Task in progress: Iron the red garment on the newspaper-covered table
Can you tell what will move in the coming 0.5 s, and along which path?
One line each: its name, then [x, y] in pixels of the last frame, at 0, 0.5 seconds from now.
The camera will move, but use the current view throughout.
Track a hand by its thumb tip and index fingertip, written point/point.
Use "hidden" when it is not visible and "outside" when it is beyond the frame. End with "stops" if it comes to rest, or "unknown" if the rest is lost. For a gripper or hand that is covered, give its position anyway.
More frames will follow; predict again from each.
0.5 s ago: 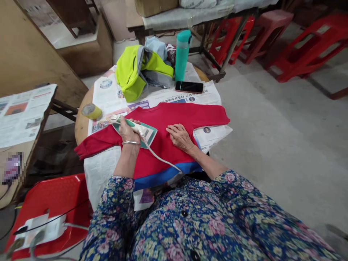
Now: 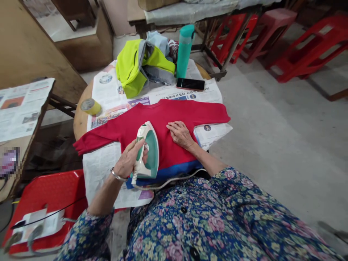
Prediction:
white and green clothes iron: [146, 151] [136, 151]
left hand: [150, 138]/[145, 146] [121, 130]/[125, 139]

